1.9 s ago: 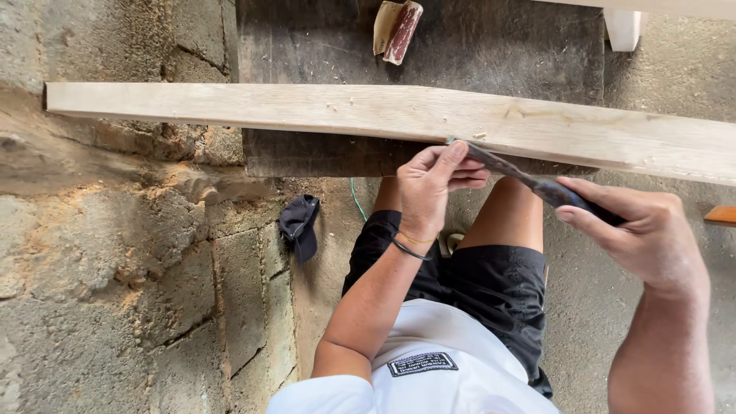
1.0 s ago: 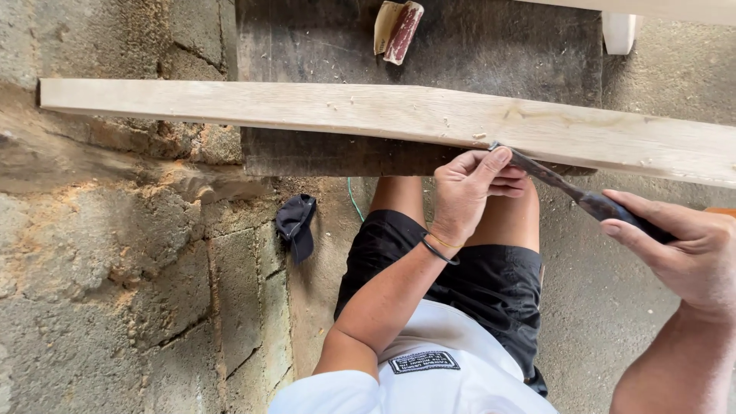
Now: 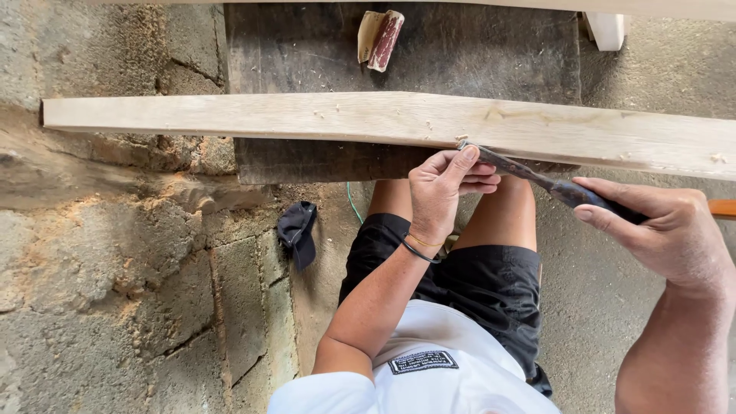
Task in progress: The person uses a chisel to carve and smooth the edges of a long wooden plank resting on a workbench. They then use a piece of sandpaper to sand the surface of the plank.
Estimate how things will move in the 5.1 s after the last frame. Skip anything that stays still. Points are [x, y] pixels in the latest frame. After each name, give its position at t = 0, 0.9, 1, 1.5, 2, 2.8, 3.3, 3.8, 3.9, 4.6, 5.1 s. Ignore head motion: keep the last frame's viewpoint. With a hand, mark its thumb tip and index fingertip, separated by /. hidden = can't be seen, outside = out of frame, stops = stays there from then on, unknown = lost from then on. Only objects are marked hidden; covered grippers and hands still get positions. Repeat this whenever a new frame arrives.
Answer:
chisel with dark blue handle: [553, 186] [619, 163] [652, 167] [675, 202] [645, 227] outside outside [717, 208] [708, 205] [661, 194] [603, 183]
left hand: [473, 151]/[479, 163] [450, 153]/[406, 107] [528, 228]/[531, 175] [559, 271]/[563, 263] [587, 180]/[591, 182] [710, 193]/[717, 192] [690, 184]/[697, 186] [655, 179]/[659, 182] [643, 176]/[648, 181] [595, 170]/[604, 179] [536, 162]/[549, 173]
right hand: [582, 214]/[583, 180] [647, 215]/[653, 176] [673, 220]/[674, 185] [700, 253]/[692, 231] [671, 262]/[676, 237] outside outside [717, 216]/outside [710, 212]/outside [662, 201]/[710, 204] [608, 186]/[653, 196]

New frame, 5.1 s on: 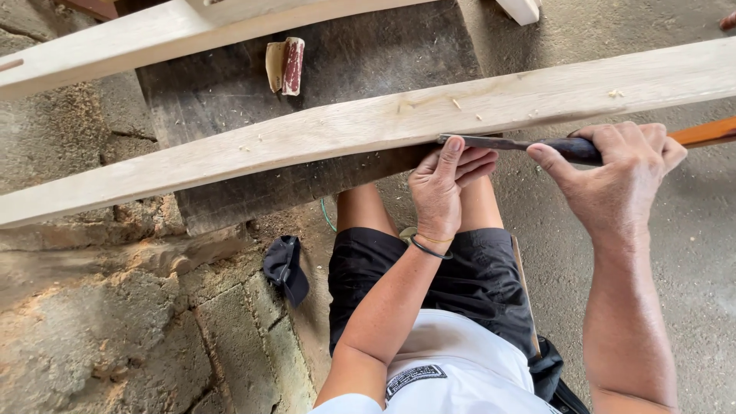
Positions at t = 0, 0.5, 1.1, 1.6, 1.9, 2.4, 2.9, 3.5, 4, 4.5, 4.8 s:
chisel with dark blue handle: [523, 145] [554, 150] [517, 150] [522, 153] [503, 152] [455, 154] [472, 154] [495, 165] [635, 143] [619, 138] [602, 140]
left hand: [456, 141]/[473, 149] [490, 143]/[504, 149] [453, 145]/[465, 153] [460, 145]/[475, 151] [441, 147]/[457, 156] [394, 154]/[411, 164] [411, 151]/[426, 159] [442, 162]/[458, 169] [573, 130]/[586, 135] [552, 134]/[566, 136] [534, 135]/[548, 142]
right hand: [530, 147]/[572, 146] [562, 156]/[604, 145] [524, 154]/[566, 144] [530, 155]/[571, 144] [512, 158]/[555, 143] [462, 156]/[505, 147] [478, 161]/[518, 147] [506, 170]/[536, 158] [645, 145]/[680, 141] [625, 141]/[668, 135] [609, 140]/[652, 136]

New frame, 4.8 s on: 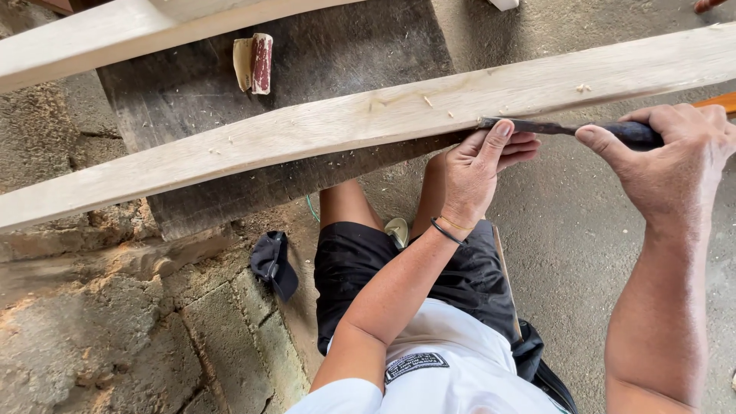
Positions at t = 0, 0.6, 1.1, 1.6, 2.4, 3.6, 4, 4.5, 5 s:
chisel with dark blue handle: [573, 131] [539, 133] [500, 135] [441, 142] [473, 144] [451, 146] [447, 146] [426, 148] [485, 173]
left hand: [506, 128]/[521, 134] [473, 133]/[488, 139] [437, 138]/[454, 146] [382, 146]/[402, 155] [411, 139]/[428, 150] [390, 143]/[409, 154] [386, 143]/[406, 153] [367, 147]/[388, 156] [276, 183]/[265, 161]
right hand: [581, 131]/[621, 126] [545, 134]/[588, 128] [510, 134]/[551, 134] [453, 141]/[491, 138] [485, 147]/[529, 147] [462, 148]/[498, 139] [460, 148]/[495, 139] [435, 148]/[476, 147] [494, 179]/[521, 175]

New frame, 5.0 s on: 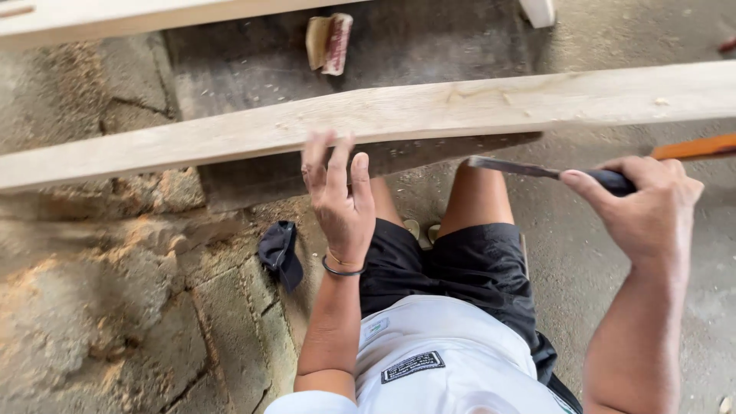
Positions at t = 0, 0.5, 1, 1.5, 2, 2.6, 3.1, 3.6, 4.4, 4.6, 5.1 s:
chisel with dark blue handle: [554, 174] [725, 219] outside outside outside outside outside outside outside outside [698, 134]
left hand: [359, 160]/[351, 137] [582, 180]/[556, 118] outside outside outside outside outside outside [714, 123]/[718, 126] [689, 125]/[695, 128] [625, 129]/[633, 131]
right hand: [566, 180]/[590, 179] [735, 223]/outside outside outside outside outside outside outside outside outside [687, 143]/[735, 136]

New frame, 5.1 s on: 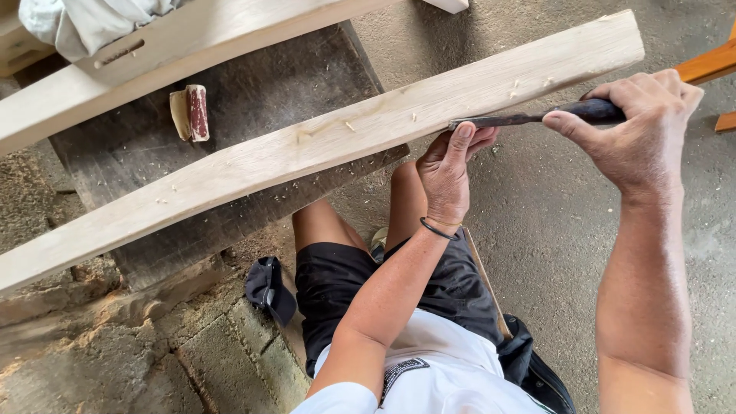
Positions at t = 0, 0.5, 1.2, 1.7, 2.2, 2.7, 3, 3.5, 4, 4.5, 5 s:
chisel with dark blue handle: [538, 117] [561, 118] [513, 127] [426, 150] [277, 90] [285, 89] stops
folded red and tan sandpaper: [190, 114] [190, 114] [190, 114] [190, 114] [190, 114] [160, 139] [281, 160] [318, 154] [277, 168] [263, 161] [237, 163]
left hand: [470, 128]/[481, 127] [492, 122]/[496, 122] [441, 136]/[450, 134] [348, 171]/[346, 170] [212, 198]/[170, 171] [195, 217]/[144, 181] [174, 225]/[134, 186] [144, 196]/[132, 195] [153, 191]/[139, 190] [148, 192]/[135, 193] [141, 189]/[137, 189]
right hand: [544, 123]/[587, 105] [570, 117]/[603, 107] [519, 129]/[556, 121] [433, 160]/[468, 134] [266, 96]/[277, 76] [154, 152]/[159, 137] [270, 182]/[280, 161] [315, 179]/[309, 169] [266, 187]/[276, 180] [256, 186]/[260, 179] [239, 192]/[243, 186]

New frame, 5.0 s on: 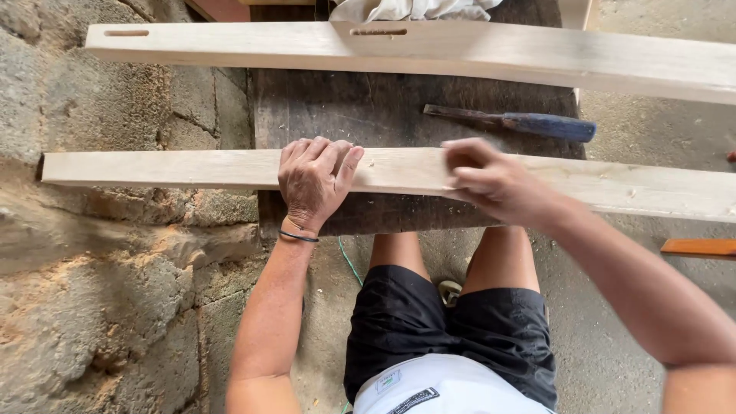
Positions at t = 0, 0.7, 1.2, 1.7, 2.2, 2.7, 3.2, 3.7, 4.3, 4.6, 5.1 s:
folded red and tan sandpaper: [460, 168] [516, 182] [452, 179] [414, 179] [466, 178] [434, 169] [524, 176] [624, 187] outside outside hidden
left hand: [359, 152]/[349, 150] [261, 143]/[253, 157] [255, 140]/[248, 161] [251, 140]/[248, 158] [253, 135]/[249, 155] [255, 135]/[256, 149] [460, 184]/[454, 147] [516, 210]/[498, 155] [520, 210]/[503, 158] [517, 211]/[497, 156] [520, 216]/[498, 161]
right hand: [449, 194]/[462, 190] [513, 205]/[507, 201] [449, 203]/[440, 197] [410, 199]/[403, 194] [465, 204]/[453, 195] [432, 191]/[450, 192] [513, 201]/[526, 197] outside/[730, 177] outside outside outside

